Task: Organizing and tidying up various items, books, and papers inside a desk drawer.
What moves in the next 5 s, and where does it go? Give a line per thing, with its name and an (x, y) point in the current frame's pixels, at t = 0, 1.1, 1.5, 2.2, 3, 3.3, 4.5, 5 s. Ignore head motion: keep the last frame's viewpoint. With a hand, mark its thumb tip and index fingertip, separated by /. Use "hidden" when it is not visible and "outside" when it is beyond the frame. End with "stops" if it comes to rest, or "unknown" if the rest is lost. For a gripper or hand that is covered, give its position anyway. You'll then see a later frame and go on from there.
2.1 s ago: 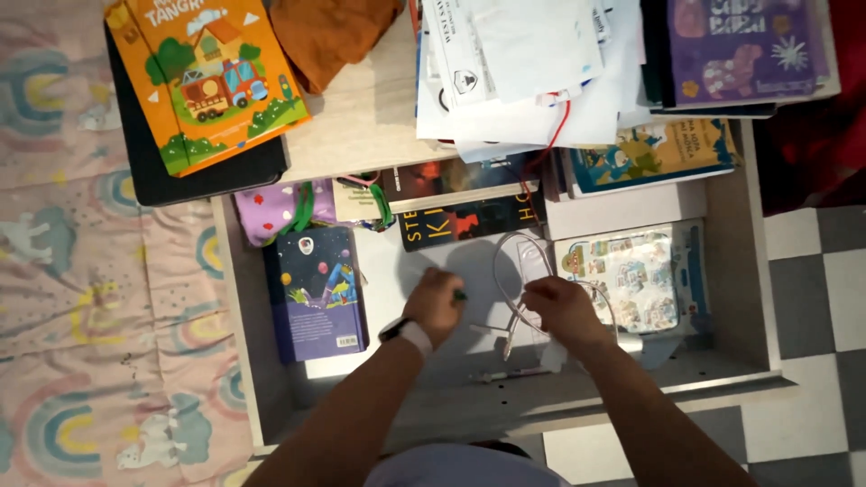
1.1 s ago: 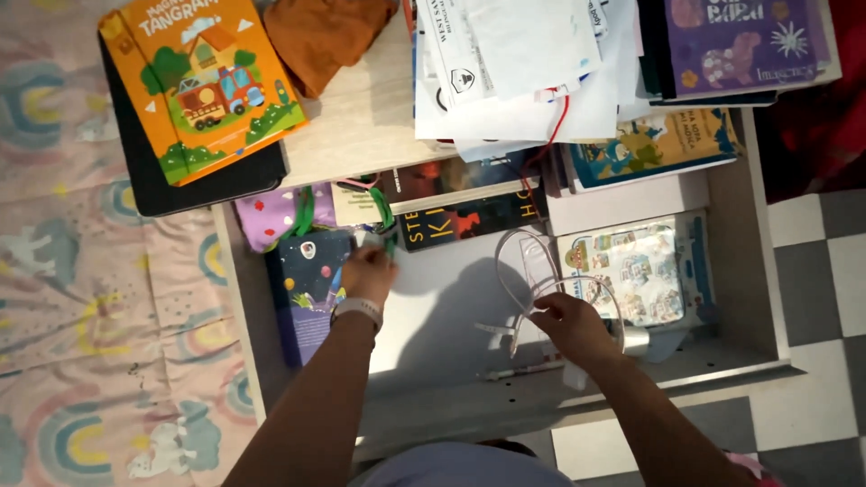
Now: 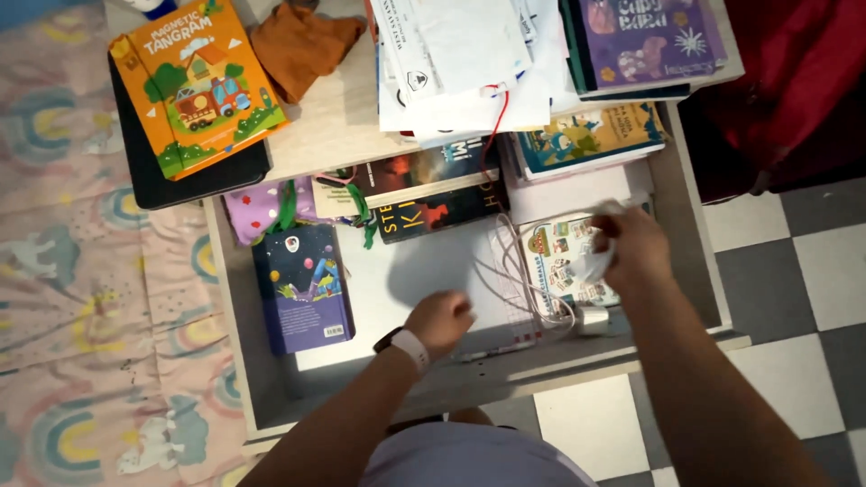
white charger with pink cable: (541, 287) (503, 325) (503, 325) (503, 325) (503, 325) (503, 325) (607, 274) (597, 304)
small white scrap: (595, 262) (532, 274) (443, 290) hidden hidden hidden hidden hidden
left hand: (475, 315)/(469, 310) (428, 274)/(426, 265) (434, 283)/(433, 272) (397, 272)/(436, 266) (471, 241)/(528, 249) (502, 252)/(512, 255) (495, 289)/(492, 294) (355, 286)/(356, 278)
right hand: (618, 213)/(607, 202) (544, 273)/(544, 264) (449, 282)/(454, 280) (417, 282)/(408, 254) (554, 331)/(537, 306) (702, 405)/(700, 387) (496, 325)/(501, 308) (608, 347)/(609, 329)

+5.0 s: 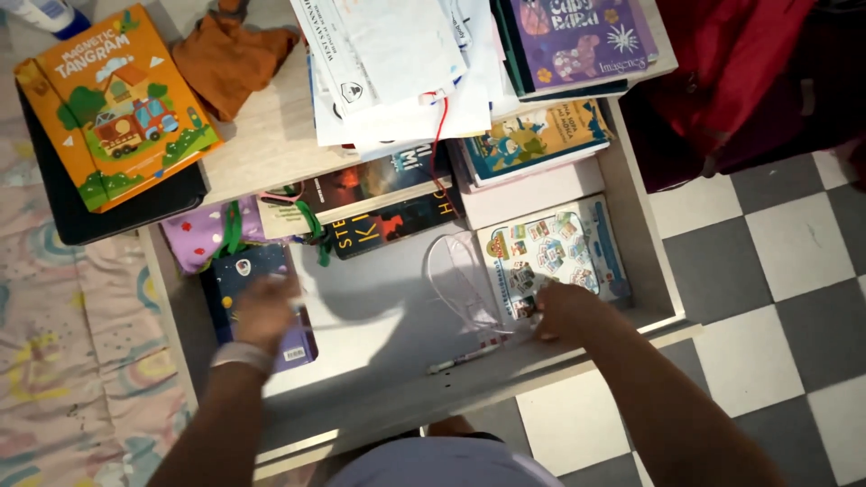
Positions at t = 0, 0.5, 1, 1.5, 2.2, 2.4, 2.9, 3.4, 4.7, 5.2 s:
white charger with pink cable: (494, 298) (452, 300) (448, 447) hidden outside outside outside outside hidden hidden
left hand: (291, 298)/(292, 289) (271, 287)/(271, 281) (403, 315)/(385, 274) (300, 212)/(366, 175) (29, 282)/(87, 272) (343, 303)/(331, 263) (331, 261)/(309, 236) (398, 283)/(386, 265) (416, 382)/(434, 342) (373, 313)/(366, 311)
right hand: (548, 338)/(549, 319) (500, 310)/(508, 296) (491, 268)/(502, 232) (405, 362)/(387, 310) (533, 215)/(522, 223) (439, 264)/(438, 287) (489, 300)/(471, 273) (462, 226)/(443, 219) (448, 274)/(439, 263) (446, 357)/(445, 339)

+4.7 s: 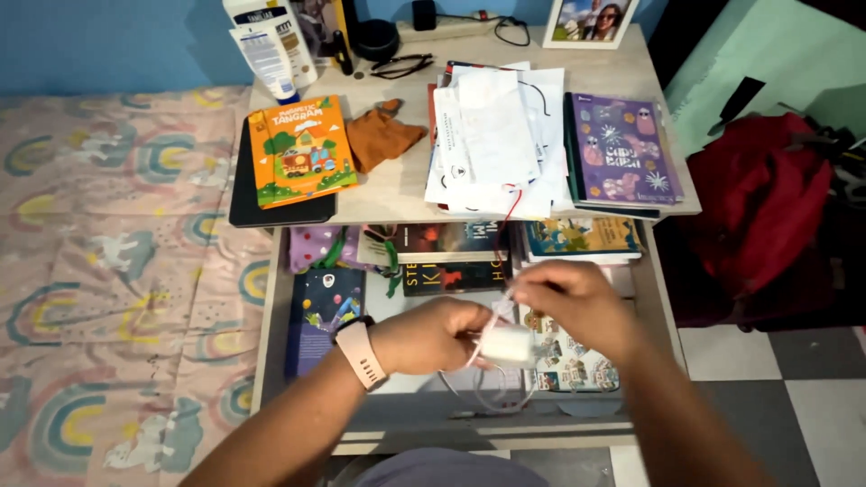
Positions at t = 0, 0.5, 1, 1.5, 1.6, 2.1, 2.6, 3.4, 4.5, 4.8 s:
white charger with pink cable: (505, 346) (479, 324) (483, 305) (481, 287) (469, 330) (444, 326) (428, 349) (445, 307) (410, 271) (394, 272)
left hand: (486, 360)/(504, 337) (458, 315)/(453, 313) (456, 308)/(458, 304) (454, 294)/(450, 288) (450, 325)/(450, 318) (419, 317)/(419, 316) (407, 337)/(407, 332) (424, 320)/(428, 320) (388, 267)/(391, 259) (376, 260)/(372, 246)
right hand: (521, 295)/(513, 290) (508, 353)/(506, 347) (500, 384)/(489, 380) (492, 380)/(484, 383) (505, 357)/(499, 352) (478, 362)/(473, 368) (480, 371)/(472, 369) (451, 321)/(439, 314) (393, 265)/(402, 263) (382, 262)/(398, 238)

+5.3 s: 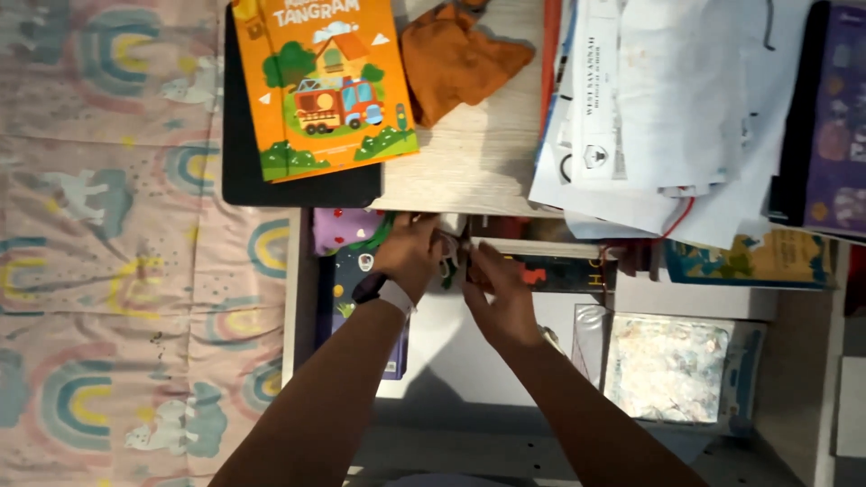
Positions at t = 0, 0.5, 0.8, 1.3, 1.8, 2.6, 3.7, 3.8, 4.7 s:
white pen: (551, 338) (568, 362) (557, 346) (550, 360) (410, 269) (434, 252) (440, 228) stops
sticker pack: (679, 371) (679, 371) (679, 371) (679, 371) (679, 371) (696, 374) (649, 395) (602, 390) (437, 351)
white sheets with red grid: (590, 345) (590, 345) (590, 345) (590, 345) (590, 345) (590, 345) (762, 374) (745, 387) (711, 392)
left hand: (441, 244)/(442, 214) (446, 273)/(417, 240) (463, 356)/(447, 322) (518, 400)/(517, 388) (410, 303)/(403, 299) (431, 309)/(429, 305) (572, 378)/(569, 368) (535, 369)/(535, 357) (372, 354)/(379, 344)
right hand: (467, 284)/(473, 250) (588, 364)/(597, 347) (558, 353)/(563, 346) (554, 339)/(559, 341) (498, 323)/(496, 311) (737, 364)/(757, 360) (731, 381)/(752, 374) (760, 385)/(782, 380) (742, 375)/(750, 368)

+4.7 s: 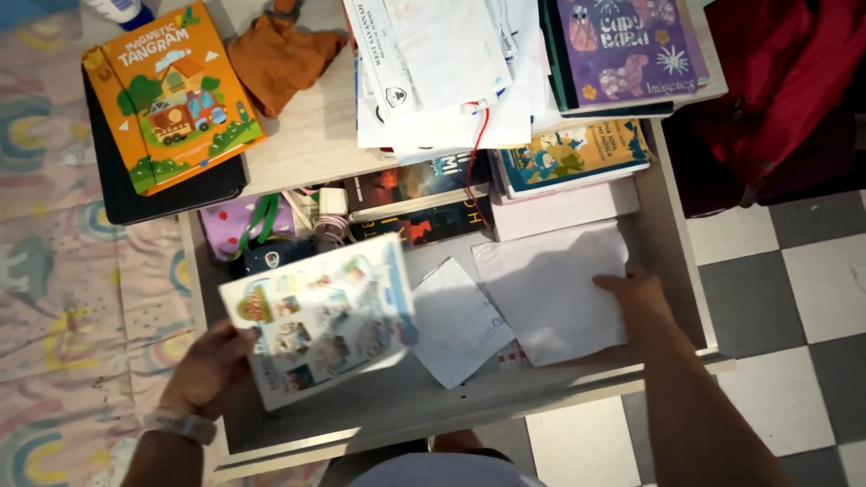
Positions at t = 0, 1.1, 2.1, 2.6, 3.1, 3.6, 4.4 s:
sticker pack: (321, 319) (382, 331) stops
white sheets with red grid: (555, 294) (608, 450) (463, 400) (419, 356) (277, 319) (308, 323) (639, 291)
torn white paper: (455, 322) (455, 322) (455, 322) (455, 322) (438, 340) (430, 344) outside
left hand: (256, 332)/(266, 325) (361, 267)/(370, 252) (381, 305)/(360, 261) (358, 290)/(357, 268) (237, 327)/(241, 318) (272, 327)/(277, 321) (513, 294)/(507, 290)
right hand: (595, 280)/(610, 275) (619, 333)/(628, 299) (580, 283)/(581, 250) (553, 279)/(553, 234) (471, 343)/(482, 332) (457, 350)/(464, 336) (835, 390)/(856, 361)

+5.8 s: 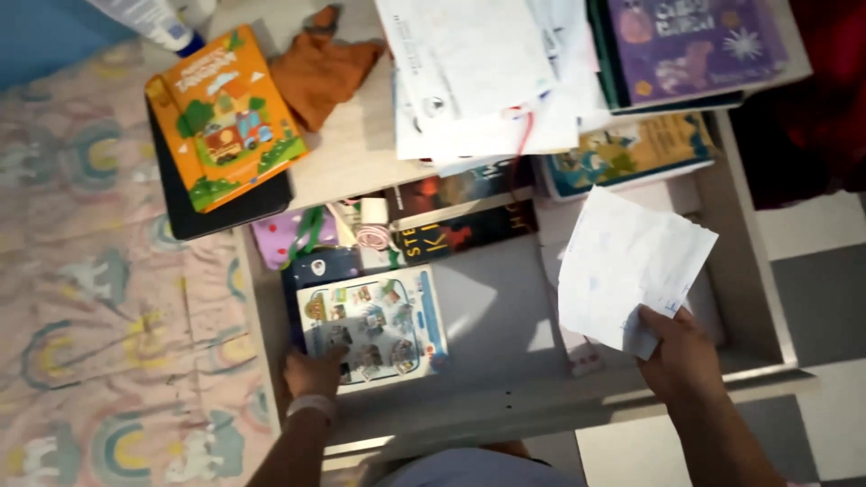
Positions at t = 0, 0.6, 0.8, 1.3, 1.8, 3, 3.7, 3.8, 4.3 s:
sticker pack: (372, 329) (415, 334) (407, 340) (680, 291) (660, 277) (608, 301) stops
torn white paper: (629, 271) (669, 267) (769, 273) outside (794, 367) (459, 309) (530, 54) (493, 7) (490, 25)
bunch of white envelopes: (467, 60) (467, 60) (467, 60) (467, 60) (467, 60) (467, 60) (467, 60) (467, 60) (447, 53)
left hand: (337, 347)/(305, 348) (375, 364)/(374, 371) (359, 362)/(367, 337) (616, 306)/(622, 279) (618, 309)/(607, 309) (440, 305)/(464, 296) (391, 124)/(395, 124) (398, 87)/(395, 91) (444, 50)/(406, 63)
right hand: (649, 310)/(643, 287) (677, 318)/(678, 293) (765, 336)/(768, 303) outside (834, 427)/(825, 404) (488, 326)/(501, 295) (539, 121)/(536, 104) (520, 62)/(527, 38) (539, 42)/(582, 13)

